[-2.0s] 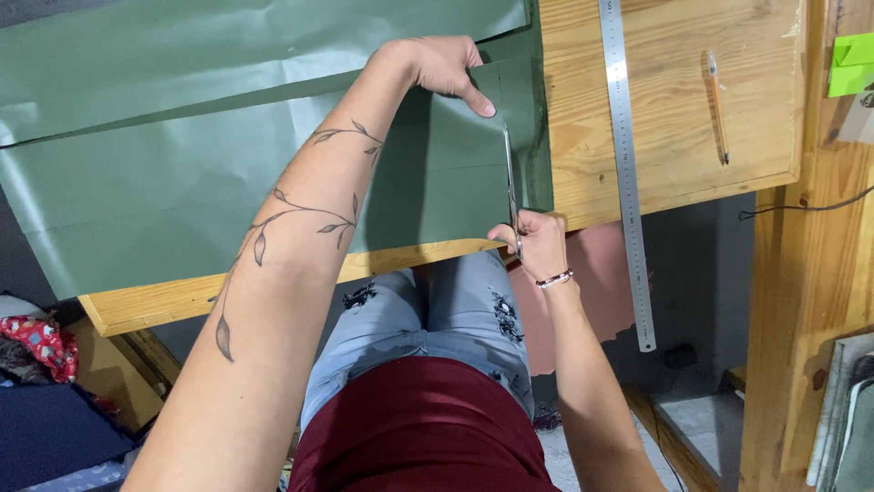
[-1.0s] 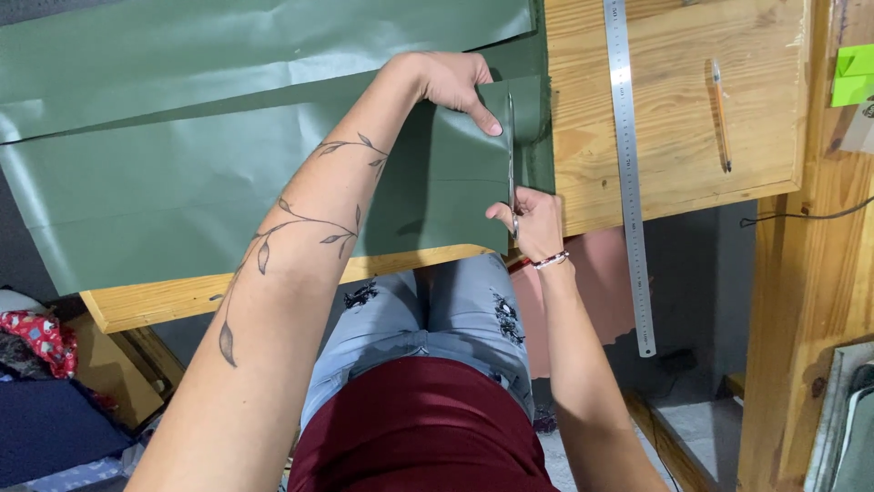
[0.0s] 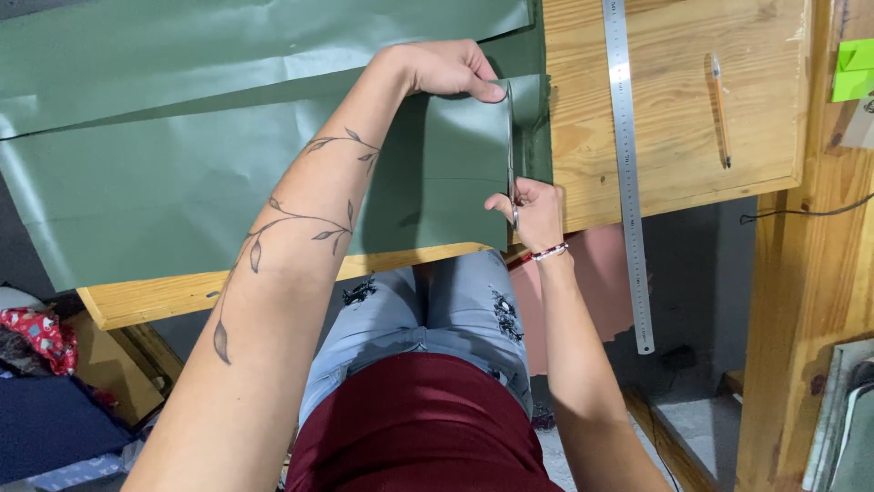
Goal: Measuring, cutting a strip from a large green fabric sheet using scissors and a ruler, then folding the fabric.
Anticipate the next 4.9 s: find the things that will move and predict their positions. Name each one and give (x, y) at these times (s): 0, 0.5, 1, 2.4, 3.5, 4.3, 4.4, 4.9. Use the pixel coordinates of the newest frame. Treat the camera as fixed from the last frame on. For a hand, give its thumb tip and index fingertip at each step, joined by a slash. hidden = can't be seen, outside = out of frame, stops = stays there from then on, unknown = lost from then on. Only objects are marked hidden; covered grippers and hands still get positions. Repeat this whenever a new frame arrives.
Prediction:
silver metal scissors: (511, 159) (513, 157) (517, 154) (553, 162) (555, 162) (539, 164) (537, 165) (525, 168)
long green fabric strip: (246, 186) (246, 186) (250, 190) (366, 214) (372, 220) (348, 227) (346, 233) (405, 200)
left hand: (503, 99)/(465, 96) (504, 97)/(482, 105) (507, 99)/(471, 94) (488, 202)/(448, 120) (488, 202)/(448, 120) (461, 196)/(389, 130) (446, 210)/(368, 145) (446, 209)/(368, 145)
right hand: (481, 198)/(528, 211) (481, 195)/(523, 214) (484, 191)/(531, 209) (589, 188)/(596, 182) (588, 184)/(617, 159) (576, 189)/(597, 149) (574, 186)/(588, 143) (555, 191)/(581, 156)

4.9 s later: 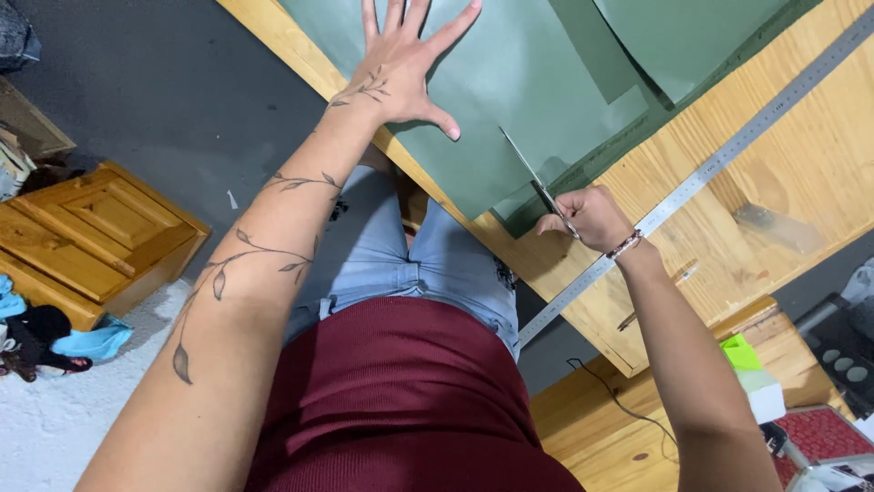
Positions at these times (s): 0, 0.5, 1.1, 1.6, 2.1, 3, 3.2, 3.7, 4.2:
silver metal scissors: (539, 186) (537, 182) (533, 173) (522, 162) (512, 151) (502, 135) (502, 132) (492, 117) (491, 114)
long green fabric strip: (444, 89) (440, 82) (434, 80) (436, 82) (431, 77) (413, 65) (398, 38) (382, 30) (373, 22)
left hand: (461, 140)/(479, 2) (459, 141)/(478, 3) (459, 144)/(479, 1) (459, 144)/(479, 2) (456, 144)/(478, 1) (435, 117)/outside (420, 75)/outside (406, 68)/outside (408, 72)/outside
right hand: (535, 226)/(580, 226) (528, 226)/(577, 218) (522, 215)/(572, 213) (512, 204)/(563, 204) (498, 192)/(546, 200) (490, 179)/(542, 182) (493, 178)/(545, 178) (482, 163)/(531, 167) (492, 162)/(535, 155)

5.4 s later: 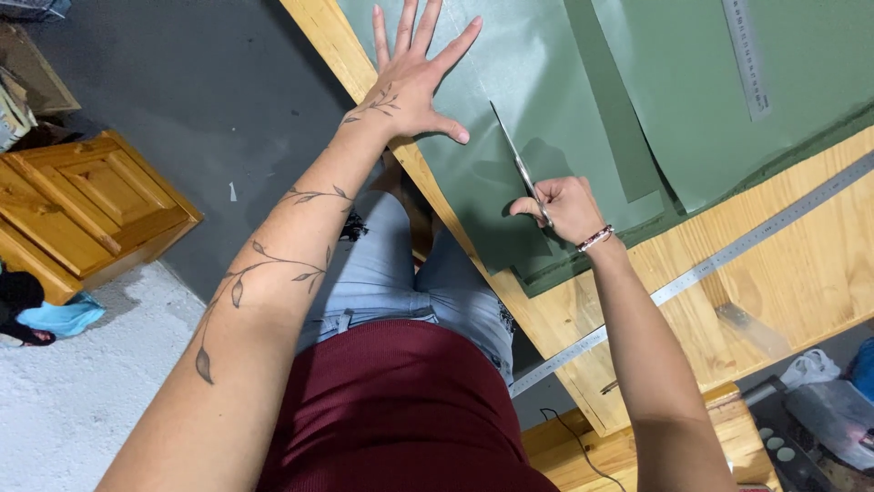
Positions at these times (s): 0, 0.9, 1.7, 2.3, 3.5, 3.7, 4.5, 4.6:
silver metal scissors: (523, 169) (506, 139) (509, 137) (510, 142) (496, 109) stops
long green fabric strip: (451, 96) (439, 80) (435, 77) (435, 77) (417, 40) (418, 41) (420, 29) (419, 29)
left hand: (475, 148)/(481, 21) (459, 138)/outside (451, 135)/outside (450, 139)/(453, 0) (437, 80)/outside (435, 84)/outside (437, 88)/outside (437, 91)/outside
right hand: (505, 207)/(552, 221) (492, 177)/(530, 194) (498, 181)/(531, 198) (494, 182)/(539, 196) (482, 150)/(516, 172) (482, 151)/(517, 172) (499, 157)/(517, 173) (496, 150)/(513, 168)

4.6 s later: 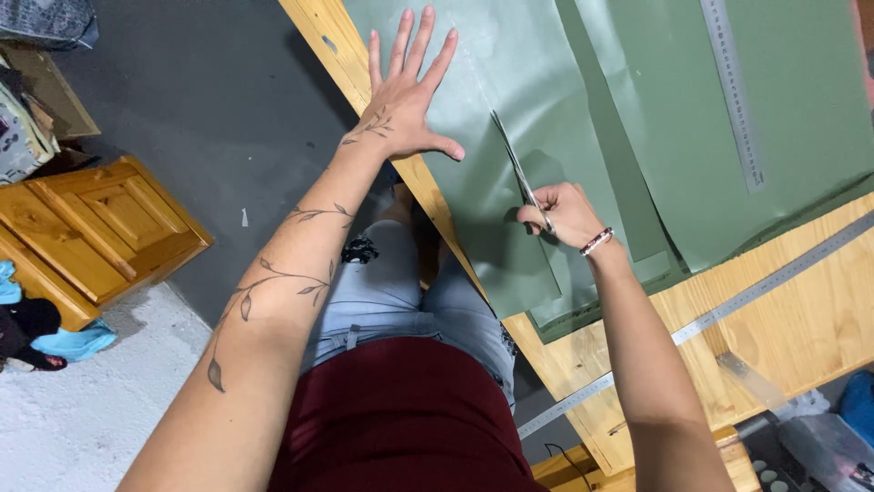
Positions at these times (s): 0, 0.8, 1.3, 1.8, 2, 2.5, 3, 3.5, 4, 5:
silver metal scissors: (520, 176) (510, 154) (510, 154) (506, 139) (497, 124) (499, 128) (498, 126) (491, 109) (485, 97) (483, 93)
long green fabric strip: (457, 112) (458, 133) (458, 136) (459, 137) (459, 134) (458, 135) (459, 135) (457, 133) (455, 131) (443, 106)
left hand: (470, 163)/(456, 31) (467, 109)/(456, 33) (463, 112)/(456, 33) (462, 112)/(452, 30) (462, 107)/(445, 25) (461, 104)/(442, 25) (458, 101)/(442, 24) (460, 95)/(443, 24) (459, 96)/(442, 25) (413, 24)/outside
right hand: (521, 216)/(537, 233) (495, 189)/(530, 210) (494, 192)/(533, 210) (501, 180)/(523, 200) (489, 161)/(515, 185) (480, 161)/(519, 185) (480, 166)/(520, 186) (485, 147)/(508, 172) (467, 131)/(508, 159) (482, 133)/(503, 160)

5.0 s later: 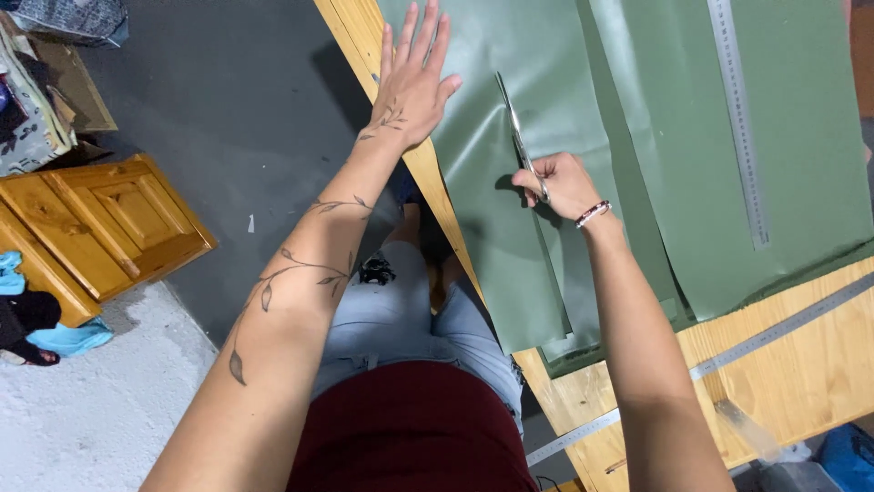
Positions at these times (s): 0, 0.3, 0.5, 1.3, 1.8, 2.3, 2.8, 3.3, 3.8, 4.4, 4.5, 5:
silver metal scissors: (519, 141) (512, 119) (508, 113) (511, 117) (511, 116) (502, 93) (501, 85) (501, 89) (500, 88) (491, 68) stops
long green fabric strip: (478, 148) (474, 142) (472, 140) (473, 139) (476, 138) (465, 117) (467, 113) (465, 113) (467, 112) (458, 98) stops
right hand: (514, 177)/(532, 204) (496, 150)/(524, 179) (491, 145)/(523, 177) (489, 151)/(526, 175) (489, 152)/(527, 177) (485, 129)/(518, 160) (481, 122)/(519, 150) (479, 124)/(522, 153) (478, 126)/(517, 154) (470, 102)/(504, 131) stops

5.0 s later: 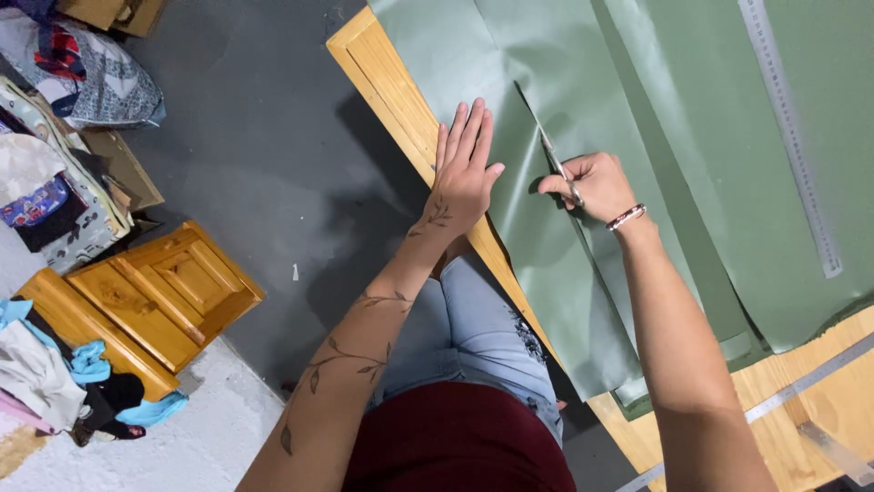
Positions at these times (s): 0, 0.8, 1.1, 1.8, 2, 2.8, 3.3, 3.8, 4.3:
silver metal scissors: (548, 146) (547, 147) (539, 129) (534, 118) (534, 118) (533, 116) (534, 117) (619, 123) (713, 122)
long green fabric strip: (516, 180) (520, 175) (514, 174) (512, 170) (512, 171) (513, 173) (513, 174) (518, 175) (497, 181)
left hand: (504, 163)/(492, 114) (503, 160)/(492, 113) (504, 161)/(493, 114) (502, 159)/(490, 112) (502, 158)/(490, 112) (503, 159)/(489, 112) (502, 158)/(489, 112) (504, 164)/(487, 116) (467, 138)/(404, 74)
right hand: (531, 185)/(569, 203) (533, 188)/(568, 206) (520, 163)/(560, 186) (517, 154)/(557, 172) (518, 155)/(558, 172) (515, 152)/(556, 169) (516, 154)/(556, 168) (586, 150)/(609, 182) (698, 174)/(745, 151)

